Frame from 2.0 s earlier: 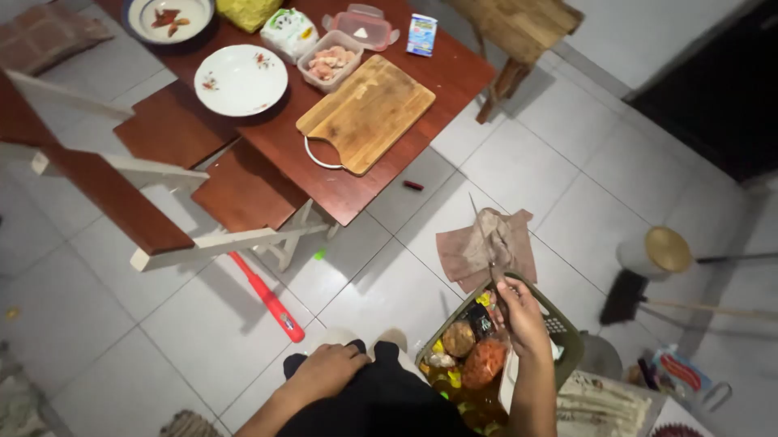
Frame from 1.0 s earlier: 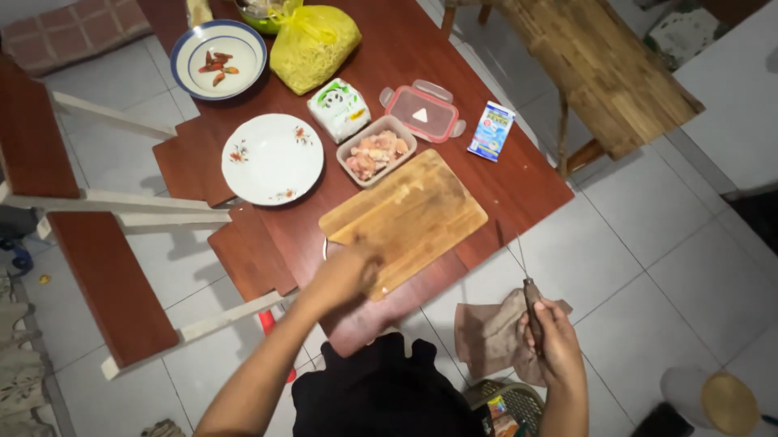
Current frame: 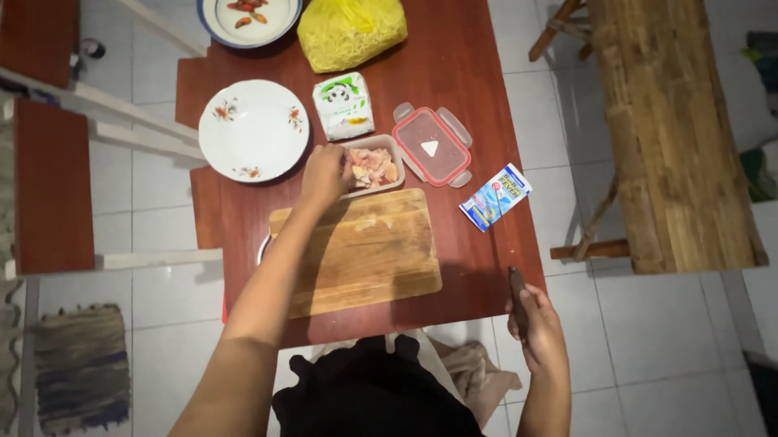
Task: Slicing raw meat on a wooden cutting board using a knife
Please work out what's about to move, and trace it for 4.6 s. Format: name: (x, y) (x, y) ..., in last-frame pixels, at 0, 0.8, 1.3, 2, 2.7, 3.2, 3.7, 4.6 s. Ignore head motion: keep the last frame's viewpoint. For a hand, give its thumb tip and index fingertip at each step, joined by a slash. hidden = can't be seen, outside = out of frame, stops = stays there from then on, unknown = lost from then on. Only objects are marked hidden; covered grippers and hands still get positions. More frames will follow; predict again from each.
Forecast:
kitchen knife with dark handle: (511, 263) (493, 220) (480, 212) (474, 210) (474, 213) (470, 213) (470, 212) (475, 209)
left hand: (349, 162)/(346, 159) (366, 172)/(360, 162) (350, 172)/(347, 161) (350, 168)/(341, 164) (350, 163)/(340, 162) (349, 156)/(344, 167) (343, 154)/(335, 153) (383, 175)/(379, 166)
right hand: (525, 291)/(516, 285) (517, 243)/(507, 239) (505, 238)/(496, 234) (500, 236)/(490, 234) (499, 239)/(489, 236) (494, 234)/(485, 232) (492, 234)/(484, 232) (498, 234)/(491, 234)

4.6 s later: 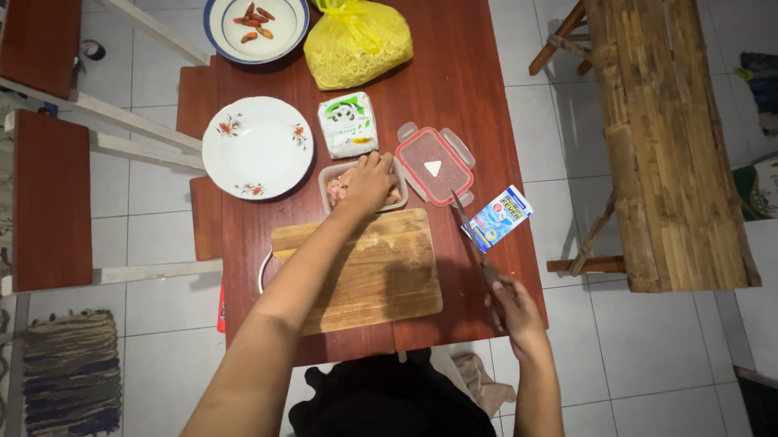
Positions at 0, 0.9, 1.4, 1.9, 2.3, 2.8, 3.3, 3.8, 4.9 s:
kitchen knife with dark handle: (479, 252) (452, 257) (400, 271) (394, 294) (399, 292) (398, 293) (399, 291) (403, 292) (395, 293)
small piece of raw meat: hidden hidden (352, 275) (356, 292) stops
left hand: (392, 198)/(389, 188) (369, 219)/(362, 210) (354, 278)/(349, 269) (361, 292)/(354, 289) stops
right hand: (497, 284)/(490, 281) (472, 287)/(465, 281) (421, 307)/(418, 289) (415, 311)/(402, 284) (423, 307)/(403, 286) (424, 305)/(401, 287) (427, 301)/(405, 286) (432, 305)/(410, 287) (422, 306)/(400, 287)

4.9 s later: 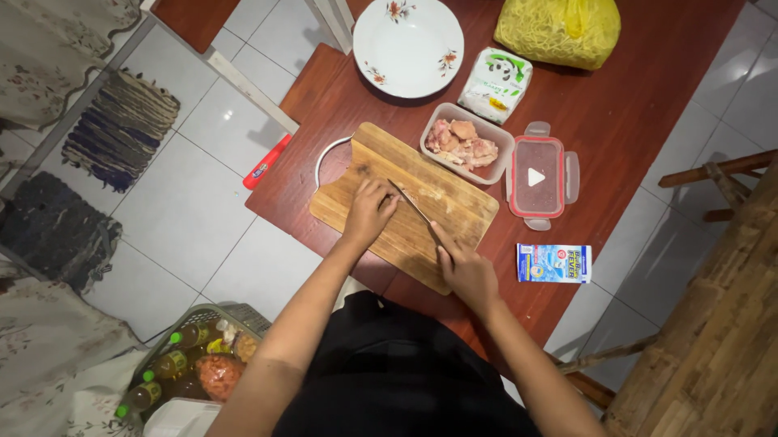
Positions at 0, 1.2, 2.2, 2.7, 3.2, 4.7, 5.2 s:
kitchen knife with dark handle: (427, 222) (438, 238) (431, 237) (430, 234) (431, 226) (454, 233) (435, 219)
left hand: (398, 198)/(394, 194) (393, 200)/(391, 195) (390, 199)/(385, 195) (388, 199)/(383, 195) (394, 193)/(387, 188) (389, 180)/(391, 169) (402, 195)/(391, 182)
right hand: (439, 250)/(435, 221) (452, 265)/(448, 234) (443, 263)/(440, 231) (442, 261)/(438, 232) (442, 249)/(439, 220) (476, 265)/(465, 238) (457, 242)/(433, 223)

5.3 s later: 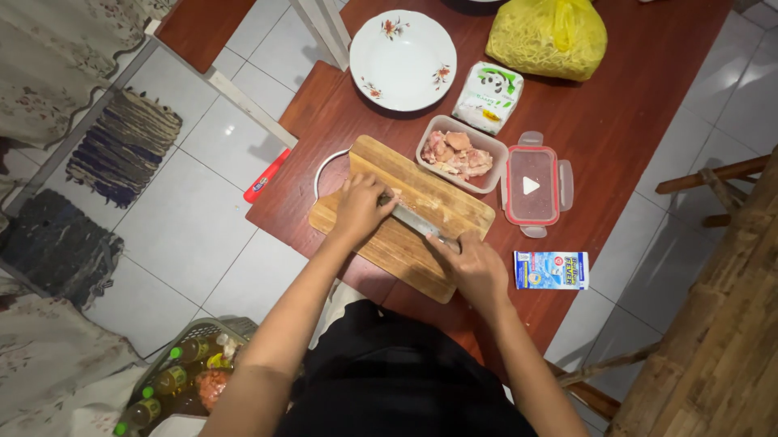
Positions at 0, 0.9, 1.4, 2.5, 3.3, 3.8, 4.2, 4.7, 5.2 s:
kitchen knife with dark handle: (429, 231) (428, 235) (422, 235) (415, 230) (426, 244) (413, 233) (423, 247) (415, 240) (422, 248)
small piece of raw meat: (389, 198) (392, 207) (392, 210) (394, 213) (395, 212) (392, 213) (392, 205) stops
right hand: (453, 248)/(430, 232) (437, 258)/(436, 231) (431, 260)/(429, 235) (423, 253)/(421, 228) (440, 269)/(437, 243) (424, 257)/(420, 231) (435, 274)/(433, 246) (428, 263)/(424, 235) (433, 274)/(430, 245)

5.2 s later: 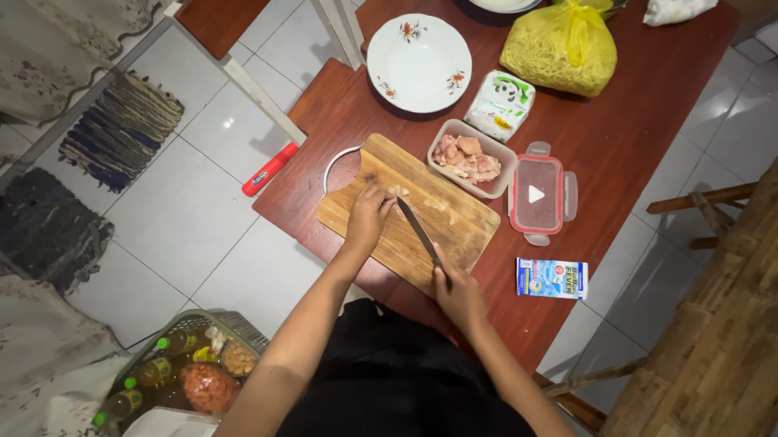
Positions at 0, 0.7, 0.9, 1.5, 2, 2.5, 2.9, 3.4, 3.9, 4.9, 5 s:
kitchen knife with dark handle: (428, 245) (416, 233) (422, 242) (419, 235) (429, 249) (438, 233) (441, 238) (493, 242) (527, 242) stops
small piece of raw meat: (397, 198) (394, 200) (394, 199) (395, 201) (398, 200) (408, 199) (405, 194) (447, 203) (482, 188) stops
left hand: (395, 200)/(389, 197) (390, 202)/(388, 198) (390, 201)/(388, 197) (387, 201)/(383, 198) (387, 198)/(380, 195) (400, 221)/(411, 201) (393, 213)/(398, 191) (421, 182)/(422, 165) (470, 143)/(470, 139) (463, 149)/(461, 149) (460, 152)/(463, 149)
right hand: (437, 272)/(437, 242) (426, 259)/(426, 231) (432, 269)/(431, 239) (432, 261)/(429, 234) (443, 276)/(440, 248) (453, 261)/(438, 239) (454, 268)/(444, 247) (501, 269)/(507, 241) (525, 273)/(536, 247) (533, 269)/(543, 244) (532, 269)/(542, 244)

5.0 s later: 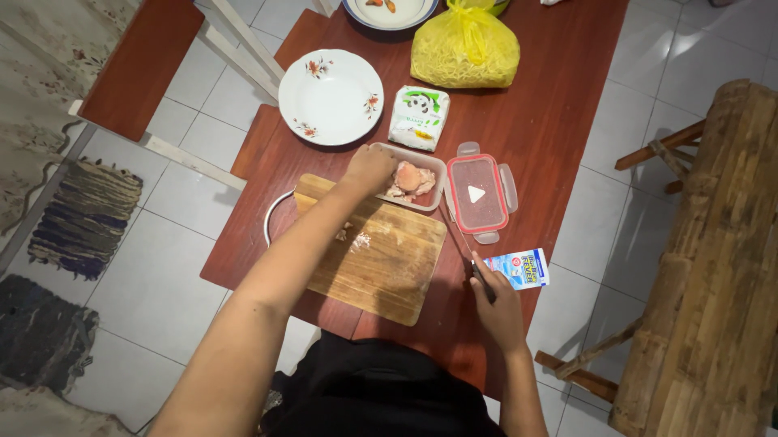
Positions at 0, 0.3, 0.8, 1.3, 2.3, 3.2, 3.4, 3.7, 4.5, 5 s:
kitchen knife with dark handle: (467, 252) (466, 254) (468, 254) (468, 255) (452, 261) (406, 264) (399, 262) (388, 251) (390, 251) (410, 265)
larger ragged piece of raw meat: hidden hidden (387, 172) (396, 160) (382, 208) (377, 219) (377, 221) stops
left hand: (388, 175)/(391, 170) (389, 182)/(387, 174) (393, 175)/(382, 171) (396, 144)/(389, 144) (376, 219)/(375, 206) (370, 234)/(363, 231) stops
right hand: (472, 278)/(476, 251) (472, 278)/(476, 250) (474, 280)/(477, 253) (474, 281)/(478, 252) (457, 282)/(458, 251) (424, 293)/(418, 265) (416, 290)/(409, 261) (401, 275)/(393, 251) (403, 274)/(396, 251) (429, 299)/(422, 271)

